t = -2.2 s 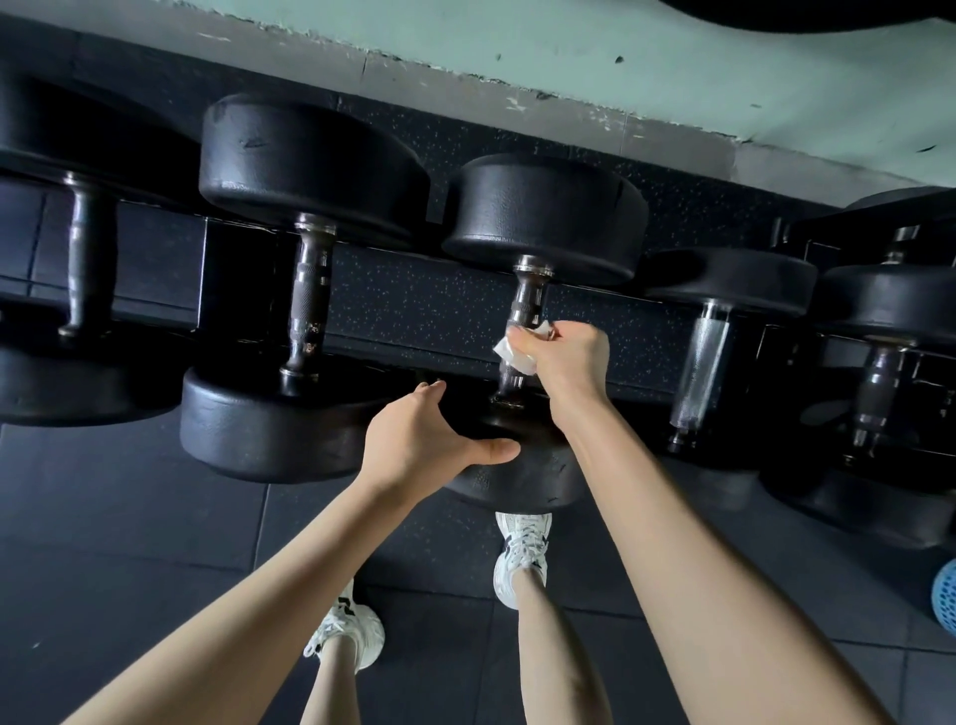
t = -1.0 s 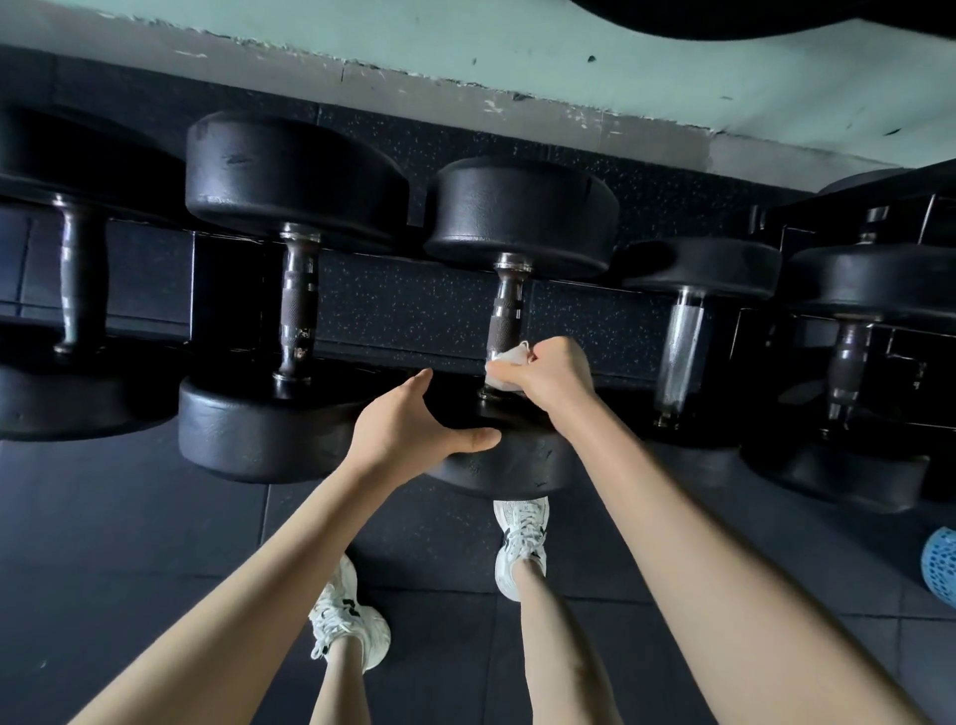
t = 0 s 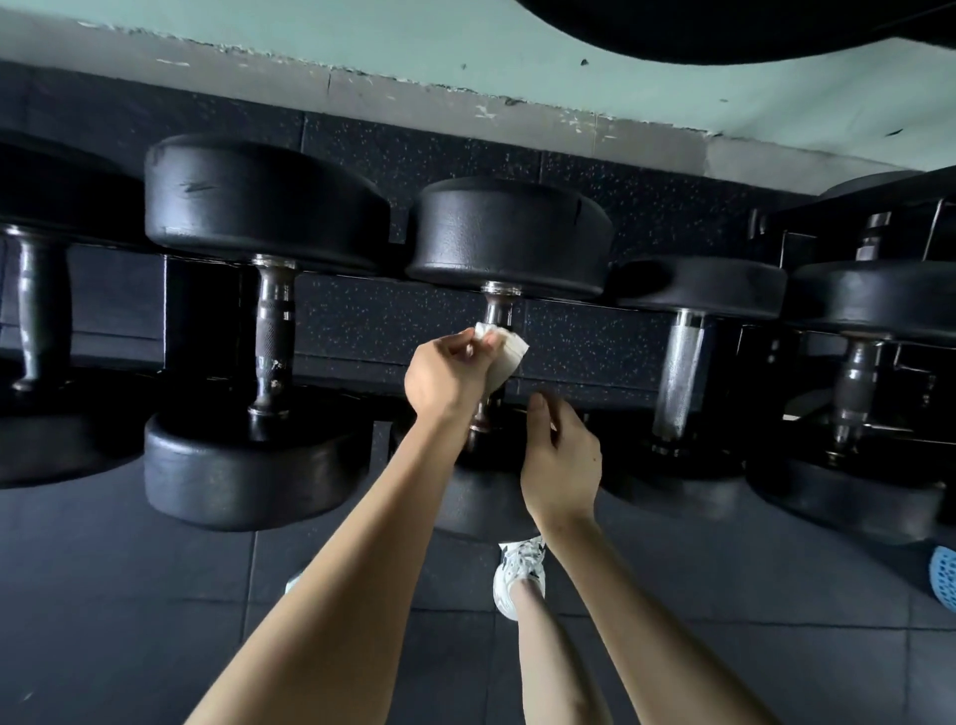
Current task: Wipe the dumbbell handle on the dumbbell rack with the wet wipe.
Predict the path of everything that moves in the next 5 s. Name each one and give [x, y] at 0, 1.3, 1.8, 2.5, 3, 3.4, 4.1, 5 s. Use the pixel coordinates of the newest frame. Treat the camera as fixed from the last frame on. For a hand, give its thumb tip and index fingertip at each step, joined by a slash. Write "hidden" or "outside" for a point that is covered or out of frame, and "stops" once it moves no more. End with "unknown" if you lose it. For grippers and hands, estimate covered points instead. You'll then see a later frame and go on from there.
white wet wipe: [503, 354] [497, 311] [500, 348] [481, 386] [492, 356] [501, 330] [483, 323] [278, 391]
left hand: [499, 326]/[476, 331] [506, 301]/[504, 336] [501, 345]/[496, 346] [489, 354]/[484, 370] [493, 406]/[490, 407] [499, 313]/[499, 326] [495, 347]/[501, 351] [158, 415]/[183, 403]
right hand: [543, 399]/[526, 397] [549, 416]/[532, 391] [549, 416]/[531, 398] [551, 416]/[533, 395] [550, 417]/[531, 398] [552, 418]/[528, 400] [551, 415]/[529, 404] [278, 369]/[276, 364]

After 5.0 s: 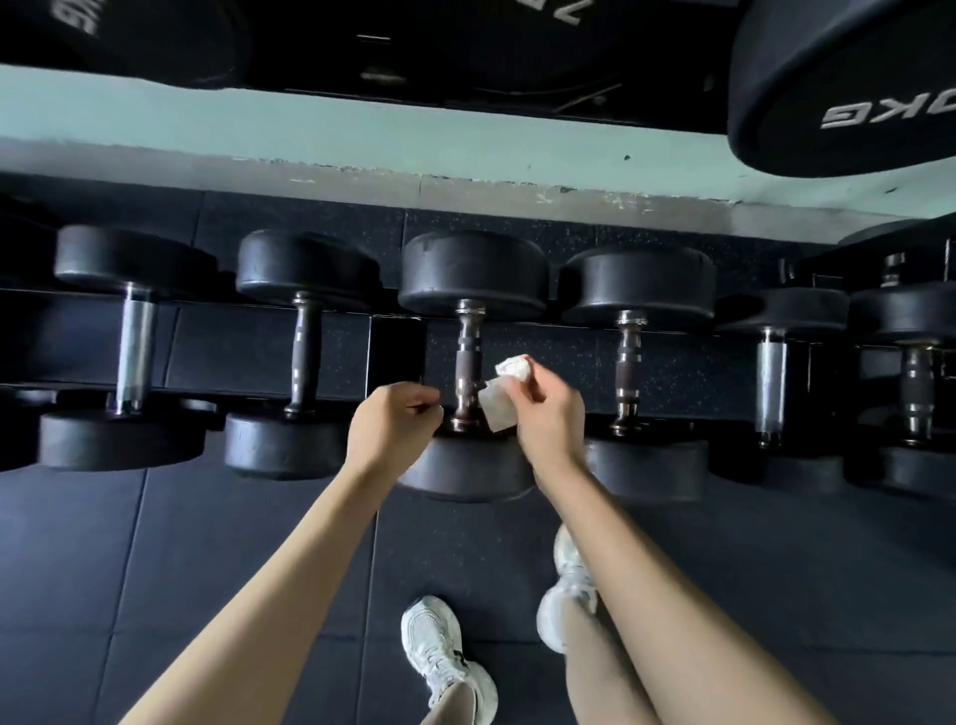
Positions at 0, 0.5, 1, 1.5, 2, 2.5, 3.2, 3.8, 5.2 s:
white wet wipe: [503, 393] [465, 373] [462, 341] [460, 335] [467, 371] [474, 391] [467, 358] [463, 338] [469, 393]
left hand: [437, 408]/[449, 401] [447, 424]/[417, 435] [442, 421]/[401, 439] stops
right hand: [506, 376]/[499, 375] [462, 352]/[472, 366] [463, 311]/[474, 332] [457, 311]/[460, 337] [465, 345]/[470, 371] [454, 380]/[485, 380] [457, 360]/[465, 357] [455, 310]/[463, 338] [454, 405]/[465, 401]

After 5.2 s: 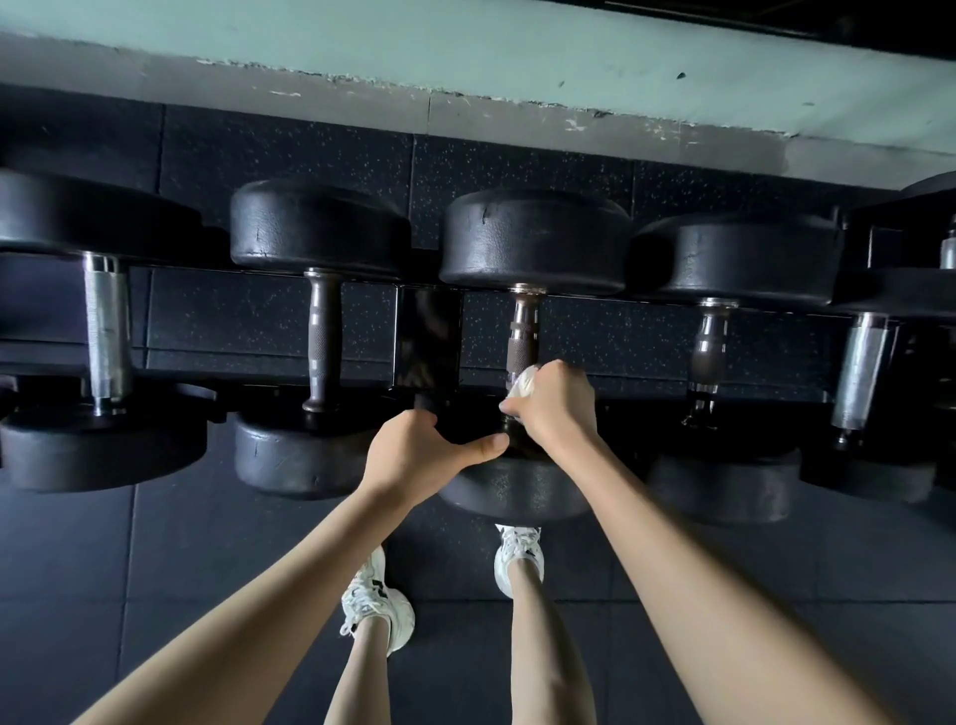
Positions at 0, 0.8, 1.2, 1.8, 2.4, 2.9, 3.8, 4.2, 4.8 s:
white wet wipe: [521, 387] [529, 362] [534, 311] [524, 333] [498, 356] [472, 380] [355, 323] [336, 309] [337, 356]
left hand: [505, 435]/[443, 454] [528, 325]/[527, 344] [535, 292]/[539, 300] [533, 325]/[535, 329] [510, 389]/[508, 398] [476, 394]/[496, 354] [264, 404]/[244, 386] [275, 383]/[259, 376] [264, 381]/[274, 377]
right hand: [505, 402]/[516, 397] [562, 374]/[549, 385] [575, 387]/[555, 411] [572, 395]/[551, 409] [574, 400]/[553, 407] [558, 379]/[557, 362] [368, 316]/[358, 307] [322, 317]/[334, 309] [333, 358]/[322, 398]

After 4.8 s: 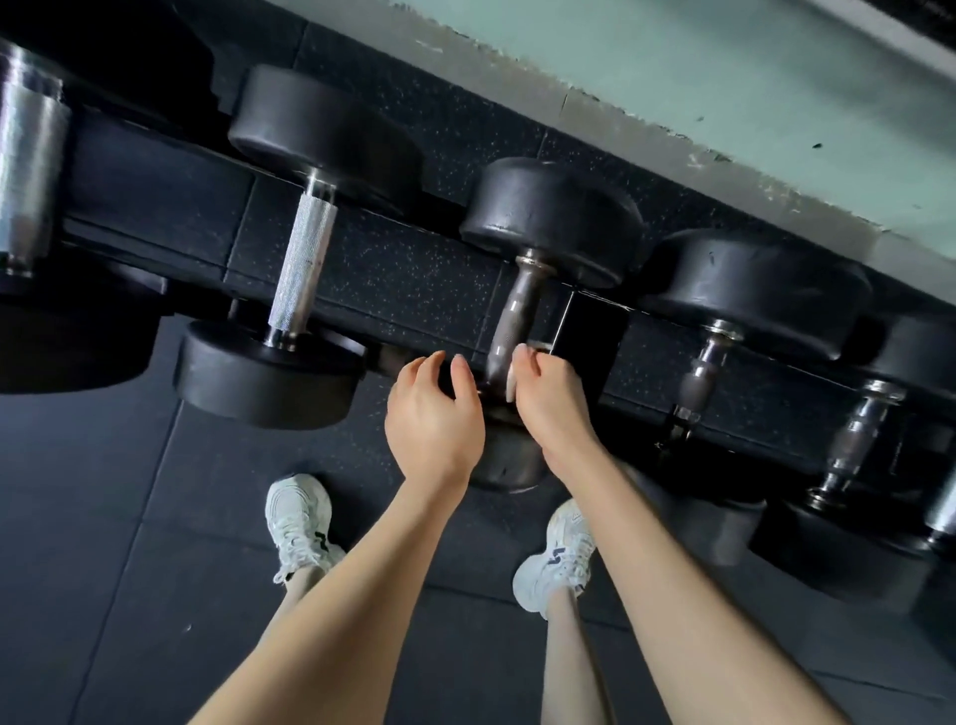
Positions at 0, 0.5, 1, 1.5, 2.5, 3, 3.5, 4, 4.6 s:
white wet wipe: [533, 350] [523, 343] [515, 339] [535, 295] [520, 349] [522, 359] [524, 296] [530, 294] [527, 314]
left hand: [453, 356]/[443, 351] [444, 363]/[446, 355] [442, 371]/[449, 361] [442, 369]/[451, 358] [439, 368]/[423, 338] [438, 370]/[427, 342] stops
right hand: [521, 350]/[512, 389] [525, 336]/[534, 343] [506, 328]/[507, 340] [520, 274]/[525, 286] [497, 346]/[505, 360] [494, 349]/[515, 356] [517, 280]/[514, 284] [518, 275]/[510, 278] [498, 320]/[513, 338]

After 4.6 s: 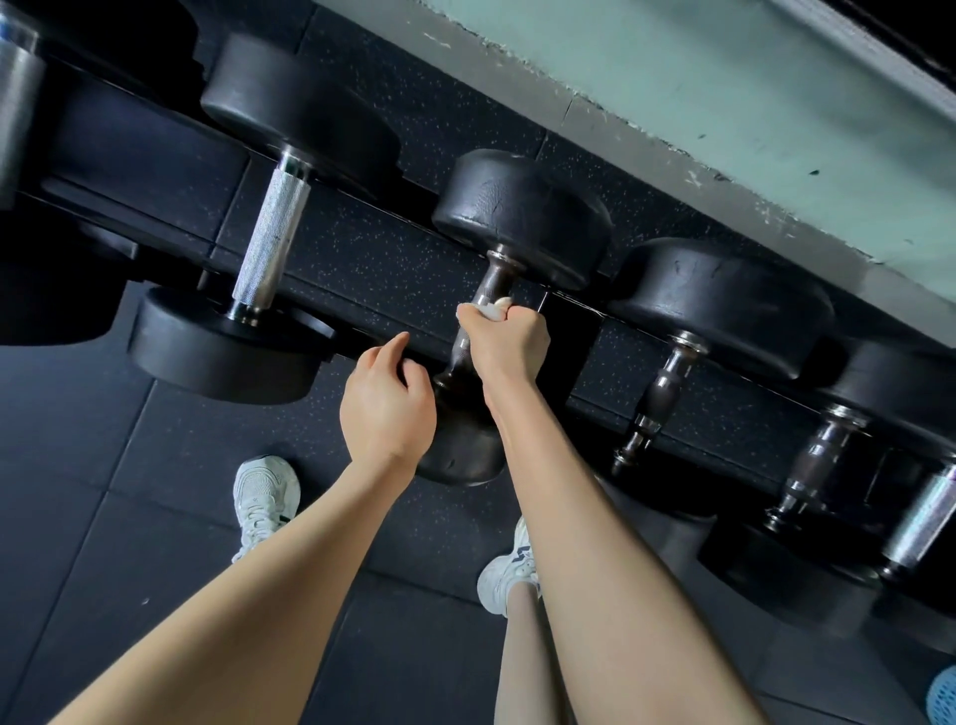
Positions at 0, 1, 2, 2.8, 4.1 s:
white wet wipe: [494, 309] [488, 362] [418, 270] [476, 331] [493, 284]
left hand: [399, 358]/[401, 329] [398, 358]/[397, 326] [390, 257]/[387, 260] [487, 311]/[473, 312] [491, 262]/[487, 301]
right hand: [466, 313]/[477, 332] [460, 358]/[474, 387] [503, 372]/[497, 379] [513, 365]/[504, 368] [504, 379]/[488, 371]

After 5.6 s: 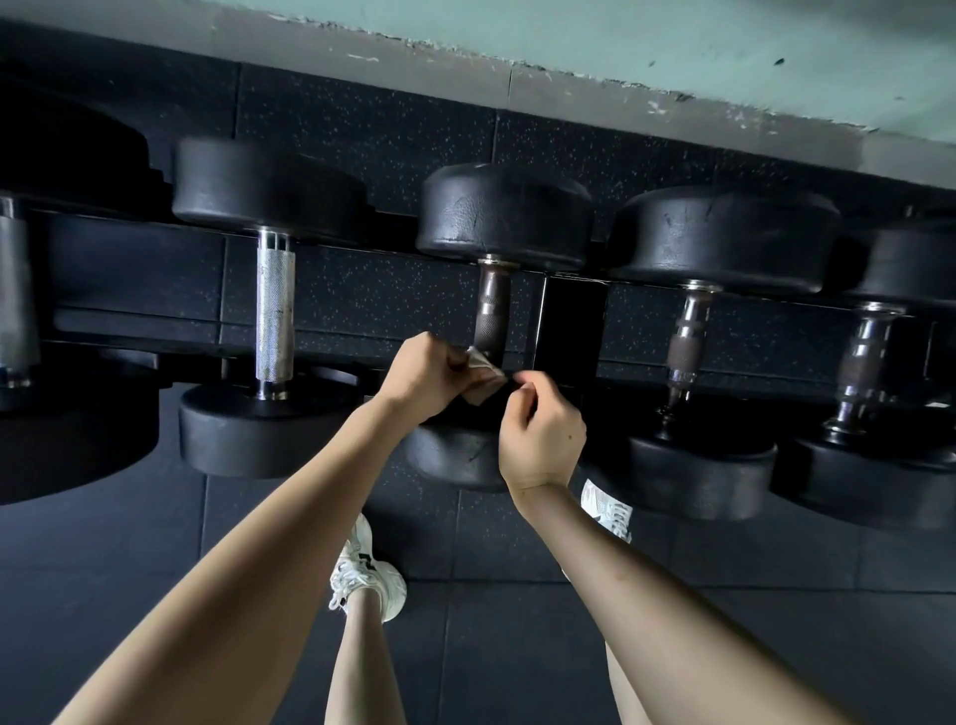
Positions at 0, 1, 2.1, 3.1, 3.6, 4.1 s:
white wet wipe: [482, 377] [429, 375] [251, 316] [260, 263] [260, 311] [271, 346]
left hand: [491, 367]/[459, 386] [443, 369]/[410, 392] [245, 348]/[271, 322] [246, 424]/[202, 365] [243, 425]/[206, 359] [248, 424]/[232, 370]
right hand: [529, 385]/[513, 373] [537, 386]/[522, 373] [278, 303]/[277, 310] [266, 252]/[268, 278] [264, 282]/[275, 316] [267, 324]/[284, 360]

